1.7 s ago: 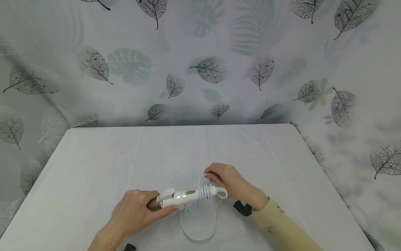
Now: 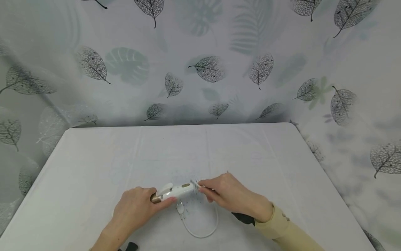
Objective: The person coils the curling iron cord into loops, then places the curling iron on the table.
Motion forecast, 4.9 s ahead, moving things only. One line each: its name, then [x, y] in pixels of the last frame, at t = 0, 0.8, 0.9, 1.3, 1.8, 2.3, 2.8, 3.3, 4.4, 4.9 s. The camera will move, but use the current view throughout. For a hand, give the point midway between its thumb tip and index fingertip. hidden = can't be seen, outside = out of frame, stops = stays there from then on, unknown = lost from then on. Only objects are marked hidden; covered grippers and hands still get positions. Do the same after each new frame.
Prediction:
white curling iron with cord: [182, 190] [176, 178] [175, 176] [173, 174] [176, 175] [185, 186] [189, 194] [190, 202] [185, 194] [182, 185]
left hand: [163, 205] [158, 197] [157, 196] [155, 194] [157, 196] [164, 202] [167, 208] [167, 213] [165, 207] [163, 201]
right hand: [201, 192] [199, 190] [200, 191] [204, 197] [204, 197] [203, 193] [206, 187] [208, 187] [205, 191] [200, 196]

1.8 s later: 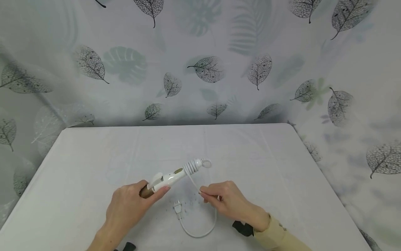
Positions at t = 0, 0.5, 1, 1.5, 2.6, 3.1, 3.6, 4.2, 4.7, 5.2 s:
white curling iron with cord: [175, 176] [184, 187] [188, 195] [189, 202] [184, 194] [181, 185] [179, 181] [179, 181] [182, 188] [184, 198]
left hand: [156, 197] [163, 202] [166, 209] [166, 214] [164, 208] [162, 201] [159, 199] unknown
right hand: [203, 197] [202, 193] [204, 187] [207, 188] [205, 192] [199, 196] [200, 202] [199, 209] [197, 200] [205, 199]

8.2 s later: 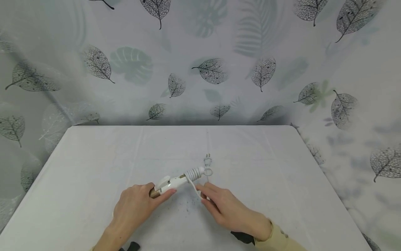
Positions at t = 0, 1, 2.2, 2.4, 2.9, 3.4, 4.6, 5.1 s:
white curling iron with cord: [180, 181] [178, 178] [186, 192] [187, 197] [188, 203] [188, 205] [187, 199] [183, 192]
left hand: [162, 199] [160, 198] [167, 207] [167, 212] [167, 217] [166, 217] [168, 211] [165, 207]
right hand: [199, 196] [202, 207] [204, 189] [201, 189] [205, 183] [206, 177] [203, 188] [195, 199]

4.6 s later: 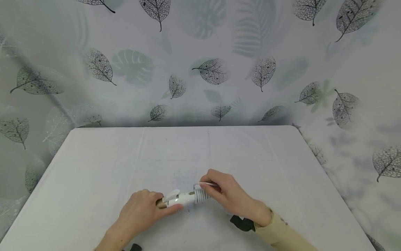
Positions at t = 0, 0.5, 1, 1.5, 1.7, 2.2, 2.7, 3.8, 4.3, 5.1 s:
white curling iron with cord: [187, 199] [184, 192] [180, 184] [176, 178] [174, 178] [175, 179] [180, 187] [190, 205] stops
left hand: [169, 210] [166, 206] [162, 201] [158, 196] [156, 196] [156, 197] [161, 204] [167, 215] stops
right hand: [203, 188] [196, 199] [201, 198] [203, 205] [201, 208] [198, 208] [200, 197] [195, 190] [199, 184] [205, 186]

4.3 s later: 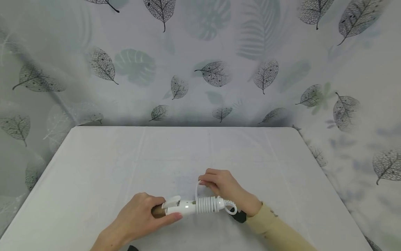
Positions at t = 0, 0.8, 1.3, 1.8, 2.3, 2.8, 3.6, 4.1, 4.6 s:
white curling iron with cord: [190, 207] [190, 205] [187, 196] [185, 190] [184, 189] [186, 195] [193, 215] [195, 220] [193, 210]
left hand: [168, 217] [170, 216] [169, 209] [168, 204] [167, 203] [169, 206] [172, 222] [175, 227] [176, 220]
right hand: [201, 184] [207, 187] [204, 194] [201, 200] [199, 208] [196, 211] [201, 206] [205, 206] [205, 199]

